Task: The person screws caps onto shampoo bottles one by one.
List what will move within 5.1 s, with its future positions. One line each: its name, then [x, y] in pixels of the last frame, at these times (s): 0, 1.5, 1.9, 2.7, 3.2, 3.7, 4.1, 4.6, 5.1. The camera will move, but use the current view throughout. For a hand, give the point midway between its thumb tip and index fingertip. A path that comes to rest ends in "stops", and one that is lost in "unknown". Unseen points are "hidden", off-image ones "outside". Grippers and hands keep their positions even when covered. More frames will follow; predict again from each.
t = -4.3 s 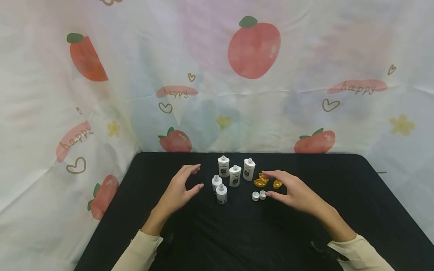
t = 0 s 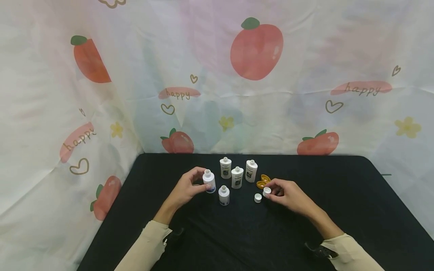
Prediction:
small round white bottle with blue label: [209, 181] [217, 179] [222, 178] [228, 177] [232, 179] [234, 178] [235, 179] stops
small white screw cap: [267, 192] [262, 177] [260, 172] [254, 166] [248, 164] [244, 165] [244, 165] [242, 165] [241, 166]
left hand: [218, 179] [226, 177] [230, 176] [237, 175] [240, 176] [243, 176] stops
right hand: [272, 192] [269, 178] [267, 172] [261, 167] [256, 165] [252, 166] [251, 166] [249, 164] [247, 165]

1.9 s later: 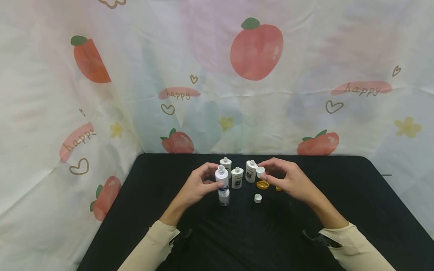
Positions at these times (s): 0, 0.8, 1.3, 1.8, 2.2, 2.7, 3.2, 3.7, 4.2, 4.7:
small round white bottle with blue label: [222, 178] [228, 178] [232, 179] [234, 179] [235, 180] stops
small white screw cap: [260, 172] [253, 166] [248, 165] [244, 165] [244, 165] [242, 165] [241, 166] [240, 167] stops
left hand: [230, 177] [237, 175] [240, 176] [243, 176] [243, 177] stops
right hand: [267, 173] [261, 167] [256, 165] [251, 166] [251, 166] [249, 164] [247, 165] [246, 164] stops

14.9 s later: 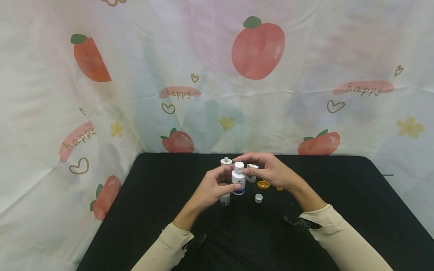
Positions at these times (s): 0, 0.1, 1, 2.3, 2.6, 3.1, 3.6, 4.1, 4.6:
small round white bottle with blue label: [239, 182] [239, 182] [238, 179] [235, 178] [234, 180] [228, 183] [216, 184] [207, 188] [202, 191]
small white screw cap: [239, 167] [239, 167] [238, 164] [237, 164] [235, 168] [227, 171] [214, 173] [205, 176] [200, 181]
left hand: [248, 177] [248, 178] [247, 176] [245, 174] [243, 177] [236, 180] [225, 182] [215, 185] [211, 188]
right hand: [247, 167] [247, 167] [245, 166] [243, 165] [241, 169] [238, 173] [244, 174] [250, 177] [254, 180]

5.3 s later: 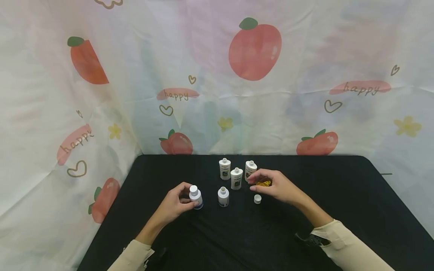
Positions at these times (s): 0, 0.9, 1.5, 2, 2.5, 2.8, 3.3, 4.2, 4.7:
small round white bottle with blue label: [196, 199] [197, 210] stops
small white screw cap: [194, 190] [196, 201] stops
left hand: [206, 196] [207, 207] [206, 206] [204, 195] [213, 188] [218, 186] [226, 190] [232, 195] [232, 195]
right hand: [257, 185] [260, 189] [262, 192] [263, 193] [265, 196] [265, 197] stops

